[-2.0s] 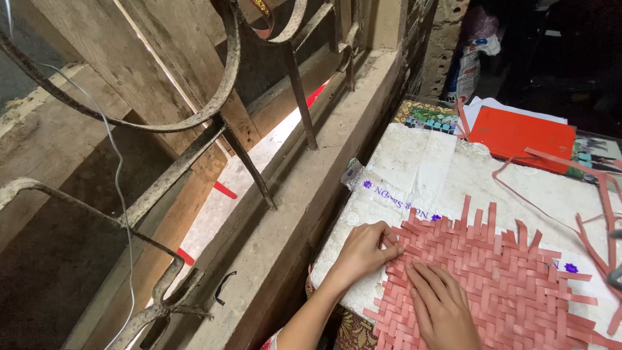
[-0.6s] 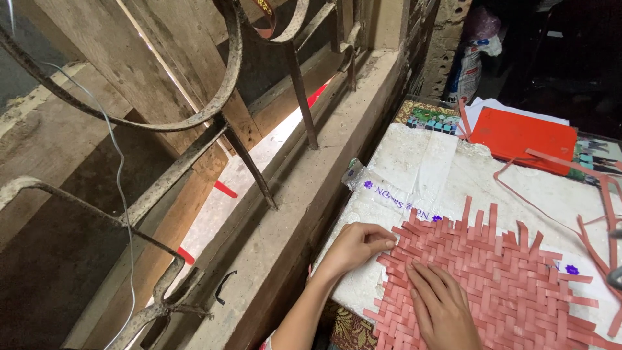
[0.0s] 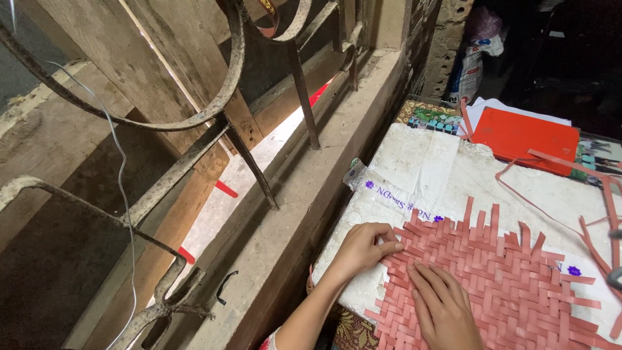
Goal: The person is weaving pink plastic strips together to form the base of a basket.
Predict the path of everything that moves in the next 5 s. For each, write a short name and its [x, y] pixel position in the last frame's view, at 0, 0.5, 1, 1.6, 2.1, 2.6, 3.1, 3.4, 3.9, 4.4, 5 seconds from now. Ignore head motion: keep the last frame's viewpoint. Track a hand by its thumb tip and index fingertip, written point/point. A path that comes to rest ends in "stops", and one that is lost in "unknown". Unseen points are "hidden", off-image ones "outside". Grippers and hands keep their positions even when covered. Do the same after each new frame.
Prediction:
left hand: [404, 245]/[395, 251] [397, 248]/[397, 249] [406, 249]/[402, 245] [405, 248]/[403, 247] [402, 245]/[397, 247] [393, 251]/[393, 252] [398, 248]/[395, 246] [401, 250]/[396, 249] [398, 248]/[396, 246] [389, 245]/[391, 244] [394, 250]/[399, 247]

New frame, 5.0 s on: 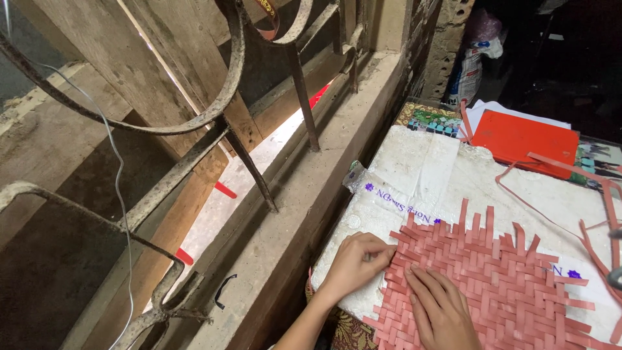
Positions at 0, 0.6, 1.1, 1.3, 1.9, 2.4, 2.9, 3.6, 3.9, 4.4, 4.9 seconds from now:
left hand: [393, 253]/[398, 250] [390, 255]/[392, 247] [382, 269]/[382, 261] [381, 266]/[384, 262] [400, 273]/[404, 269] [396, 267]/[400, 263] [403, 268]/[404, 263] [409, 272]/[403, 267] [402, 268]/[398, 270] stops
right hand: [411, 299]/[407, 272] [412, 299]/[408, 272] [410, 300]/[407, 272] [413, 300]/[416, 267] [412, 299]/[423, 269] stops

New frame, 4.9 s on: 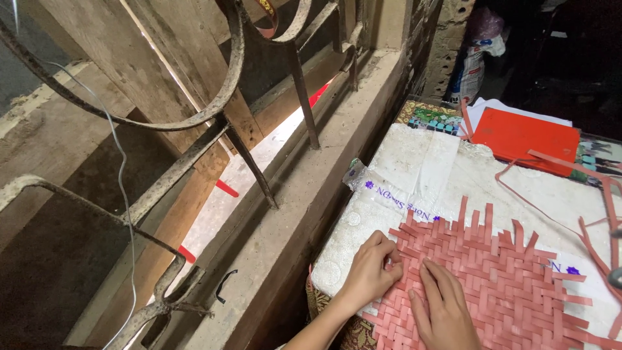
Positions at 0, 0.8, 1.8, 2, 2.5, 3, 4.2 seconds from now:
left hand: [398, 266]/[397, 268] [399, 265]/[393, 286] [391, 272]/[397, 267] [394, 275]/[396, 268] [407, 291]/[401, 274] [408, 291]/[403, 285] [399, 294]/[399, 282]
right hand: [411, 295]/[421, 266] [411, 296]/[407, 275] [412, 301]/[401, 272] [415, 299]/[402, 273] [415, 300]/[406, 278] [414, 301]/[408, 283] [412, 296]/[410, 276]

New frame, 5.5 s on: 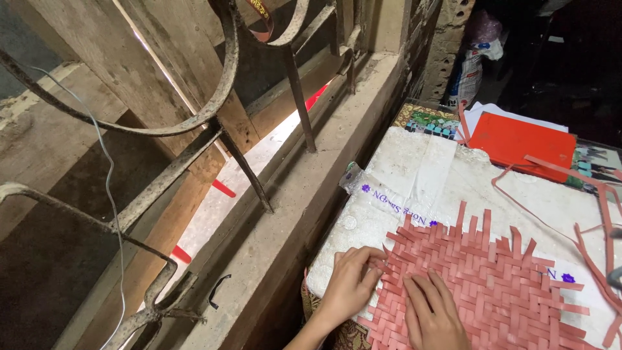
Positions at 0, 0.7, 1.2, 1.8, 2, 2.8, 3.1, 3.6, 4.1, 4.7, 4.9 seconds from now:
left hand: [384, 268]/[388, 260] [394, 270]/[401, 271] [397, 278]/[395, 264] [380, 264]/[390, 261] [386, 269]/[395, 267] [392, 277]/[394, 258] [386, 265]/[396, 268] [405, 276]/[397, 275] [399, 273]/[391, 274] stops

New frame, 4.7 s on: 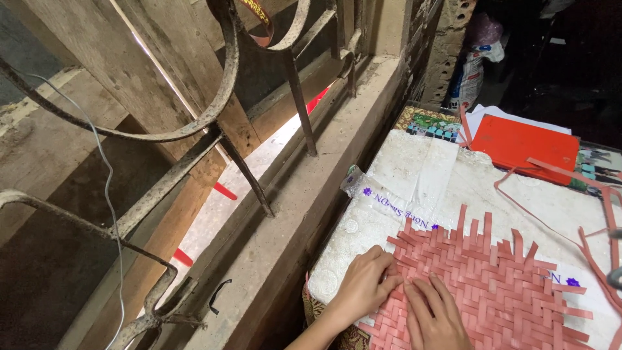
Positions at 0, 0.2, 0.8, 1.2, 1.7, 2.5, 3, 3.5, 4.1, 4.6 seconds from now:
left hand: [400, 277]/[393, 279] [398, 276]/[392, 279] [413, 296]/[398, 277] [381, 284]/[392, 268] [396, 300]/[393, 280] [385, 295]/[388, 272] [387, 310]/[399, 283] [395, 310]/[379, 286] [366, 314]/[389, 306] [364, 294]/[381, 287]
right hand: [409, 308]/[406, 285] [409, 307]/[407, 285] [409, 309]/[407, 288] [408, 310]/[408, 284] [409, 312]/[401, 285] [411, 309]/[397, 285] [409, 311]/[399, 290] [408, 311]/[398, 284] [409, 312]/[400, 285] [412, 311]/[393, 285]

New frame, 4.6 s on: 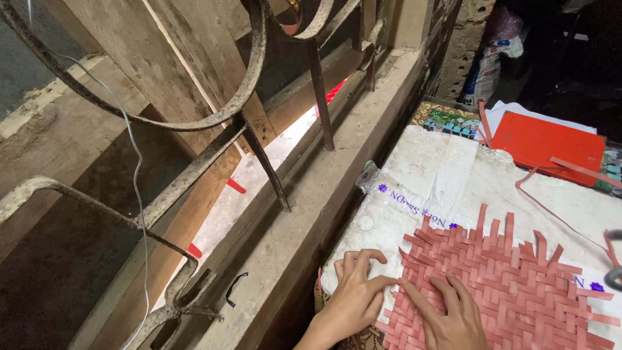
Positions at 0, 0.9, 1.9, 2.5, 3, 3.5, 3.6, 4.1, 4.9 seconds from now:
pink woven basket base: [491, 298] [492, 301] [492, 303] [494, 300] [493, 303] [493, 304] [492, 303] [495, 305] [510, 325]
left hand: [380, 291]/[398, 285] [363, 319]/[376, 305] [406, 257]/[410, 241] [432, 261]/[421, 234] [446, 228]/[440, 205] [445, 229]/[425, 198] [440, 224]/[424, 197] [447, 236]/[447, 220] [455, 244]/[452, 211]
right hand: [428, 310]/[409, 283] [427, 305]/[424, 279] [427, 305]/[423, 282] [427, 306]/[423, 284] [428, 306]/[423, 284] [426, 309]/[424, 283] [427, 308]/[424, 284] [420, 322]/[423, 286] [516, 311]/[551, 277]

